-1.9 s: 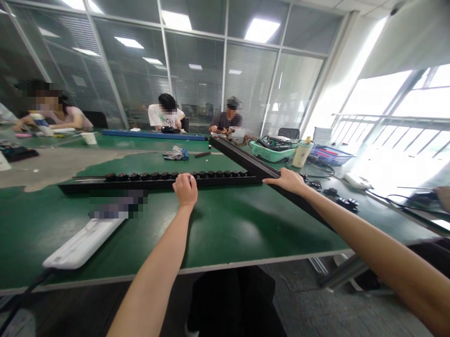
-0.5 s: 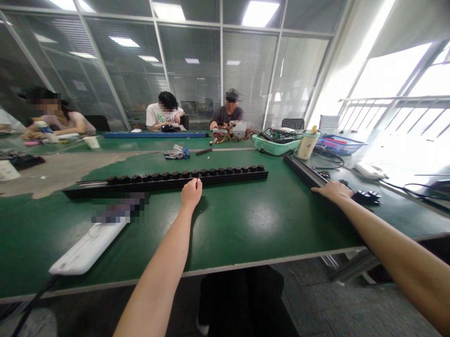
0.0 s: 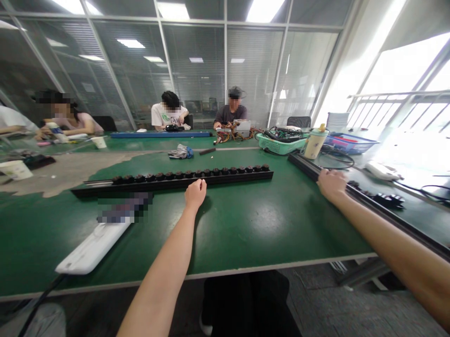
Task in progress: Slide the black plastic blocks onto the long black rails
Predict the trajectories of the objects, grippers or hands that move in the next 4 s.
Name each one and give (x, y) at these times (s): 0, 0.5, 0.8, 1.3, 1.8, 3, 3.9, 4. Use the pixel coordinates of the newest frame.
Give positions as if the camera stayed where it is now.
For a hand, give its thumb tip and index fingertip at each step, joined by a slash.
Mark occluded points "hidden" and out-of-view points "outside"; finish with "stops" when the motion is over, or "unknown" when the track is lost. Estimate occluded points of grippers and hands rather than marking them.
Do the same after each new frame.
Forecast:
long black rail with a row of blocks: (177, 183) (177, 183) (187, 181) (204, 182) (231, 186) (232, 186) (212, 192) (211, 192)
black plastic block: (265, 168) (265, 168) (265, 169) (284, 173) hidden (318, 178) (304, 180) (304, 181)
black plastic block: (257, 168) (257, 168) (257, 169) (275, 173) hidden (308, 179) (294, 181) (294, 182)
left hand: (204, 181)/(205, 189) (208, 184)/(207, 193) (208, 185)/(208, 193) (208, 186)/(208, 194) (209, 185)/(208, 194) (208, 179)/(209, 178) (186, 177)/(188, 180) (186, 176)/(187, 181)
right hand: (315, 179)/(324, 172) (226, 178)/(225, 164) (220, 183)/(220, 171) (237, 184)/(237, 173) (268, 190)/(263, 177) (263, 187)/(260, 177) (248, 191)/(246, 181) (247, 192)/(245, 182)

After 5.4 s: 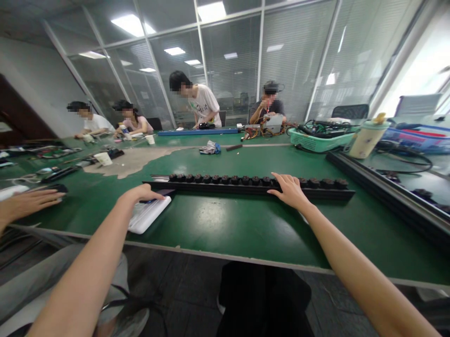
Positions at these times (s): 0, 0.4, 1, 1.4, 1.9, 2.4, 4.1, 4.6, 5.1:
white power strip: hidden hidden (130, 218) (119, 212) (125, 210) hidden (118, 205) stops
dark smartphone: hidden hidden (157, 203) (143, 206) (149, 208) hidden (153, 207) (150, 209) (144, 212)

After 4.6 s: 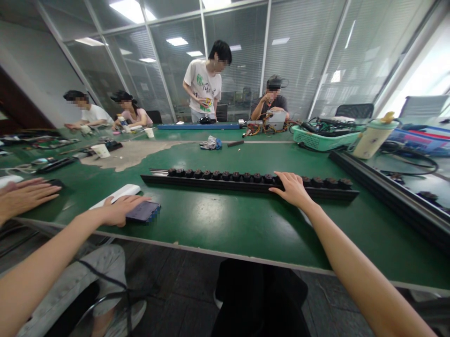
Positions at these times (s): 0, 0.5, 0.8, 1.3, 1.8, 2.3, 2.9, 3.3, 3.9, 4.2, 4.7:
long black rail with a row of blocks: (242, 183) (242, 183) (239, 183) (236, 184) (237, 183) (234, 183) (229, 181) stops
black plastic block: (331, 183) (331, 183) (330, 182) (329, 182) (327, 183) (328, 182) (322, 179) stops
right hand: (271, 186)/(273, 172) (271, 186)/(273, 172) (270, 187)/(273, 170) (324, 171)/(326, 175) (341, 181)/(342, 180) (343, 180)/(340, 179) (335, 176)/(331, 176) (333, 175)/(329, 175) (330, 177)/(336, 174) (330, 178)/(334, 178) (330, 177)/(335, 179)

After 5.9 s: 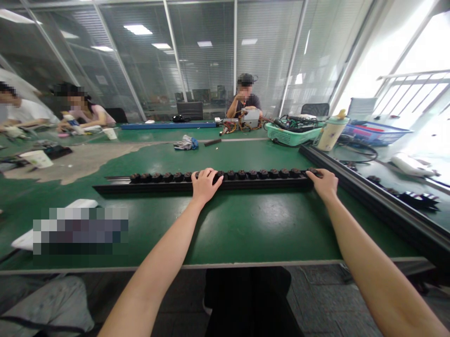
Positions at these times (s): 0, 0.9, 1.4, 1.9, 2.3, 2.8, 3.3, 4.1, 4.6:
black plastic block: (317, 174) (326, 174) (325, 177) stops
right hand: (308, 172)/(312, 172) (318, 172)/(322, 171) (318, 176)/(322, 175) (298, 170)/(293, 166) (292, 172)/(288, 169) stops

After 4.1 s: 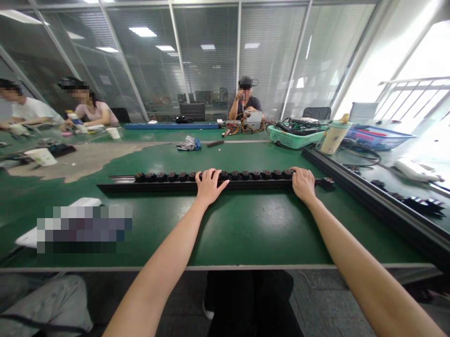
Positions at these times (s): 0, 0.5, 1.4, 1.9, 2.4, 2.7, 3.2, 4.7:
black plastic block: (296, 174) (298, 174) (300, 175) (301, 175) (303, 175) (304, 174) (309, 175) (314, 175)
right hand: (295, 175)/(290, 170) (294, 173)/(291, 169) (294, 171)/(299, 175) (296, 172)/(302, 174) (298, 173)/(304, 174) (298, 173)/(305, 174) (301, 174)/(308, 174) (306, 173)/(313, 172)

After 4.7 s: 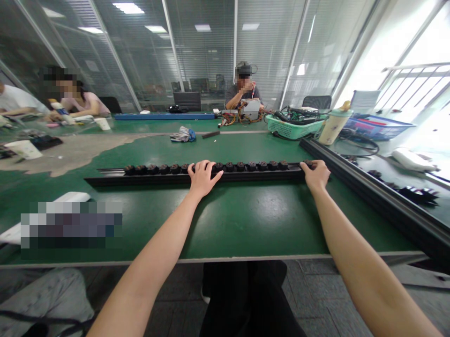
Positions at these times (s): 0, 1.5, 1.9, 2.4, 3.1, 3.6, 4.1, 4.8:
black plastic block: (310, 167) (310, 167) (312, 168) (313, 168) (315, 167) (316, 169) (322, 171) (322, 171)
right hand: (302, 164)/(309, 163) (305, 165)/(302, 165) (308, 166)/(305, 164) (309, 165)/(307, 163) (311, 165)/(310, 163) (311, 163)/(314, 165) (288, 164)/(282, 159) (281, 166)/(281, 161)

